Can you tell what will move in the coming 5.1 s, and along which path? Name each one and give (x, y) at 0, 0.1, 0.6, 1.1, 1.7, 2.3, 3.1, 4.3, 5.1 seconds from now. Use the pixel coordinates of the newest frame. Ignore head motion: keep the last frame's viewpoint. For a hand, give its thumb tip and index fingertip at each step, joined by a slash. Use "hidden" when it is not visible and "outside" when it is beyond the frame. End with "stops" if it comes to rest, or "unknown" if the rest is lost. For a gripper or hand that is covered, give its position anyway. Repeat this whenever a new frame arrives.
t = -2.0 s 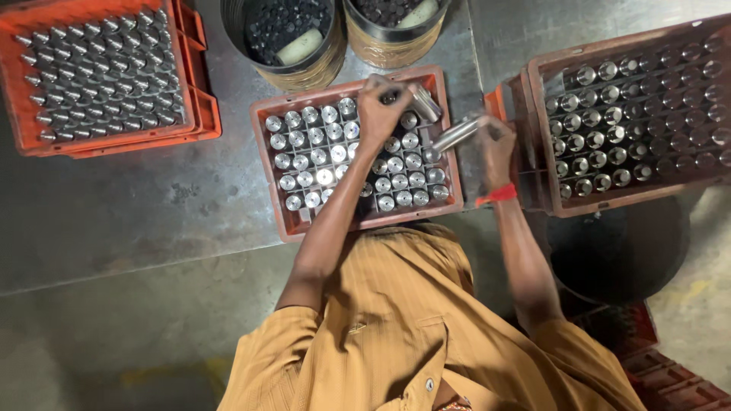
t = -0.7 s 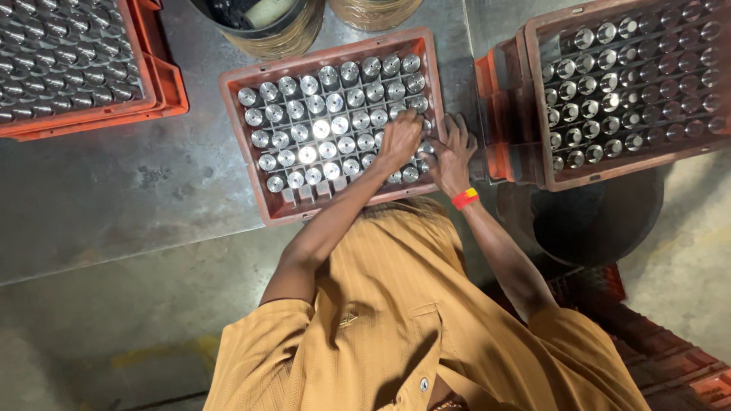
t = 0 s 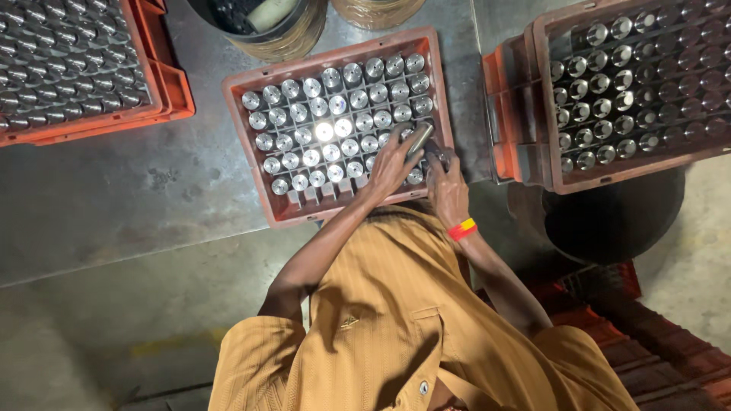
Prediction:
reddish-brown crate of metal cylinders: (338, 127) (338, 127) (340, 129) (358, 129) (363, 137) (355, 141) (344, 138) (326, 135) (326, 135)
shiny metal cylinder: (419, 140) (419, 141) (334, 148) hidden hidden hidden hidden hidden hidden
handful of small dark caps: hidden hidden hidden hidden hidden outside outside (401, 1) (326, 168)
left hand: (421, 154)/(421, 127) (416, 155)/(415, 129) (342, 141)/(333, 128) (283, 145)/(258, 152) (293, 144)/(279, 151) (293, 149)/(281, 153) (281, 144)/(265, 144) (286, 148)/(287, 141) (317, 151)/(328, 144)
right hand: (432, 173)/(435, 153) (431, 166)/(433, 147) (425, 144)/(435, 116) (421, 86)/(433, 44) outside outside outside outside (322, 168)/(321, 163)

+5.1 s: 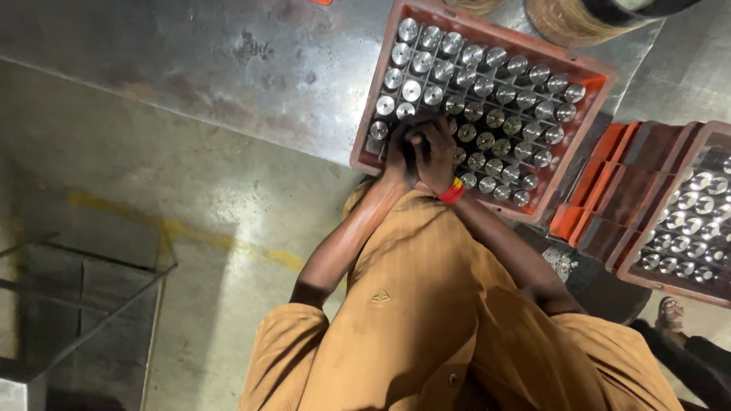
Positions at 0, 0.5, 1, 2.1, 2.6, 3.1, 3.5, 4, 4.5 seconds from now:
handful of small dark caps: (413, 135) (407, 136) (400, 142) (380, 134) (376, 134) (358, 134) (379, 125) (357, 129) (373, 118)
left hand: (410, 113)/(427, 113) (397, 116)/(413, 116) (393, 116)/(413, 109) (363, 111)/(384, 101) (363, 115)/(375, 104) (333, 122)/(349, 101) (359, 108)/(378, 94) (332, 116)/(349, 96) (351, 106)/(368, 84)
right hand: (414, 133)/(414, 128) (419, 138)/(419, 122) (414, 143)/(417, 130) (395, 137)/(397, 115) (412, 118)/(419, 108) (403, 103)/(400, 85) (398, 144)/(396, 131) (405, 79)/(402, 76) (397, 108)/(398, 94)

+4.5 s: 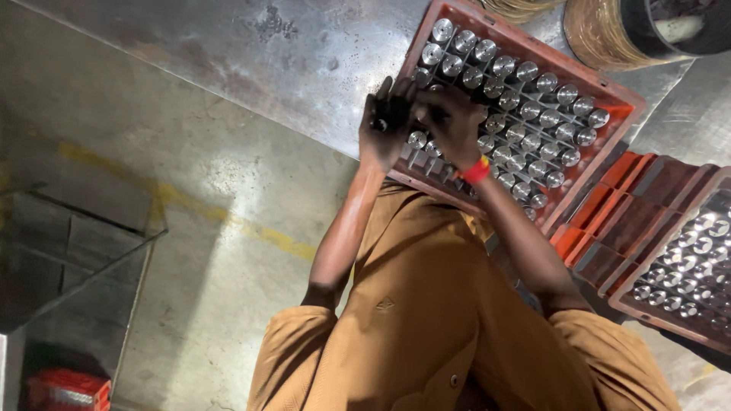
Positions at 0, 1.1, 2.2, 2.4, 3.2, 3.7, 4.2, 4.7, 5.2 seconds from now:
handful of small dark caps: (389, 114) (384, 113) (377, 127) (388, 125) (384, 149) (399, 138) (391, 139) (398, 131) (375, 128)
left hand: (369, 98)/(390, 78) (366, 94)/(389, 74) (367, 107)/(384, 93) (394, 115)/(406, 103) (377, 128)/(392, 126) (412, 134)/(417, 118) (386, 115)/(398, 114) (406, 117)/(410, 120) (375, 96)/(378, 108)
right hand: (416, 108)/(420, 94) (438, 57)/(438, 53) (442, 4)/(439, 2) (431, 72)/(430, 69) (422, 147)/(424, 140) (422, 148)/(420, 128) (437, 109)/(433, 100) (432, 117)/(436, 106) (415, 81)/(415, 70)

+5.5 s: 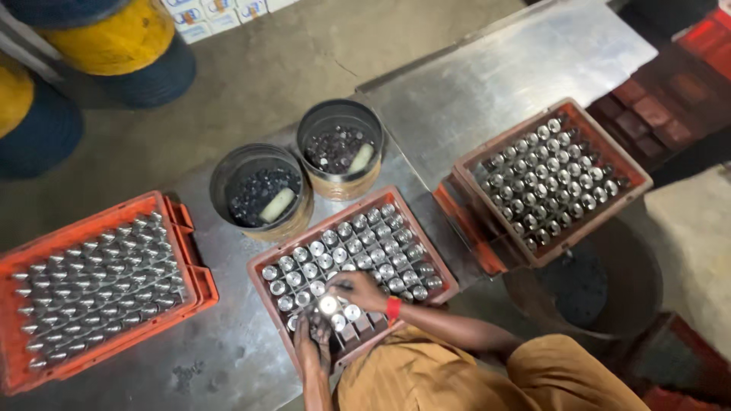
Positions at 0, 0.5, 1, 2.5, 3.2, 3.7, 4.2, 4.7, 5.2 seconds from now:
handful of small dark caps: (319, 325) (334, 315) (339, 321) (330, 323) (317, 331) (318, 320) (318, 326) (333, 315) (332, 340)
left hand: (304, 317)/(312, 309) (324, 299)/(333, 298) (329, 307)/(338, 308) (328, 305)/(320, 297) (302, 324)/(306, 313) (314, 309)/(312, 298) (312, 318)/(314, 312) (335, 310)/(329, 299) (313, 325)/(323, 320)
right hand: (330, 292)/(327, 287) (367, 283)/(366, 278) (370, 294)/(366, 288) (338, 307)/(334, 302) (322, 274)/(314, 269) (312, 285)/(316, 284) (289, 258)/(291, 254) (339, 307)/(330, 298) (355, 318)/(356, 310)

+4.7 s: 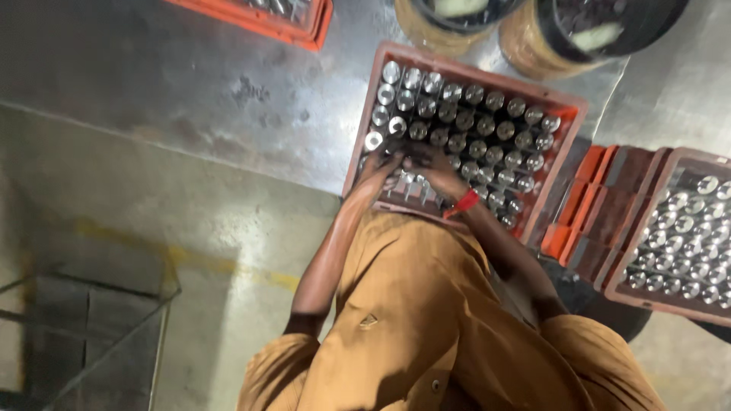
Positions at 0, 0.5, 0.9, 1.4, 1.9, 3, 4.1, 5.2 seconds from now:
handful of small dark caps: (391, 155) (372, 172) (399, 169) (384, 167) (376, 157) (381, 156) (382, 141) hidden
left hand: (397, 155)/(399, 140) (369, 148)/(378, 151) (412, 160)/(414, 149) (384, 149)/(391, 145) (380, 140)/(387, 133) (385, 133)/(395, 136) (396, 138)/(391, 122) (365, 143)/(371, 139)
right hand: (403, 155)/(401, 140) (405, 175)/(411, 169) (410, 173)/(413, 162) (419, 155)/(419, 140) (402, 136)/(406, 127) (401, 121)/(406, 111) (419, 117)/(423, 108) outside/(567, 1)

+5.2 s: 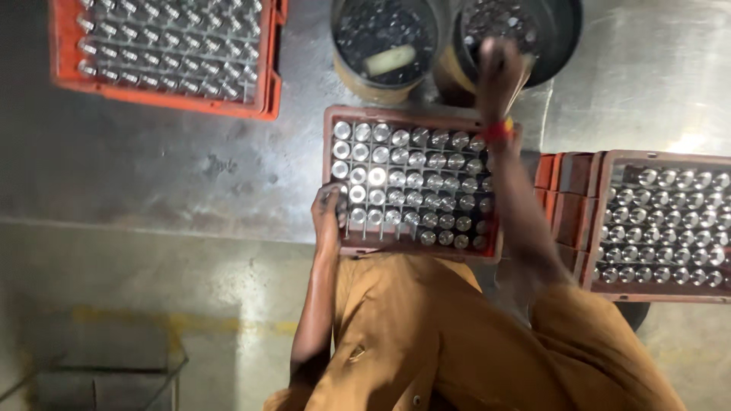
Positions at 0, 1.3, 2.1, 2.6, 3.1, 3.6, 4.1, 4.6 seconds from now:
handful of small dark caps: hidden (487, 94) (374, 207) (364, 206) (380, 195) (362, 194) (378, 188) (370, 184)
left hand: (336, 190)/(341, 185) (362, 186)/(366, 179) (356, 190)/(376, 175) (342, 187)/(361, 169) (363, 175)/(386, 159) (342, 177)/(363, 159) (359, 168)/(387, 148) (354, 168)/(379, 149)
right hand: (480, 41)/(484, 42) (501, 61)/(484, 72) (419, 189)/(414, 184) (395, 206)/(399, 198) (399, 203)/(397, 193) (397, 189)/(404, 183) (390, 201)/(390, 188) (412, 184)/(416, 176)

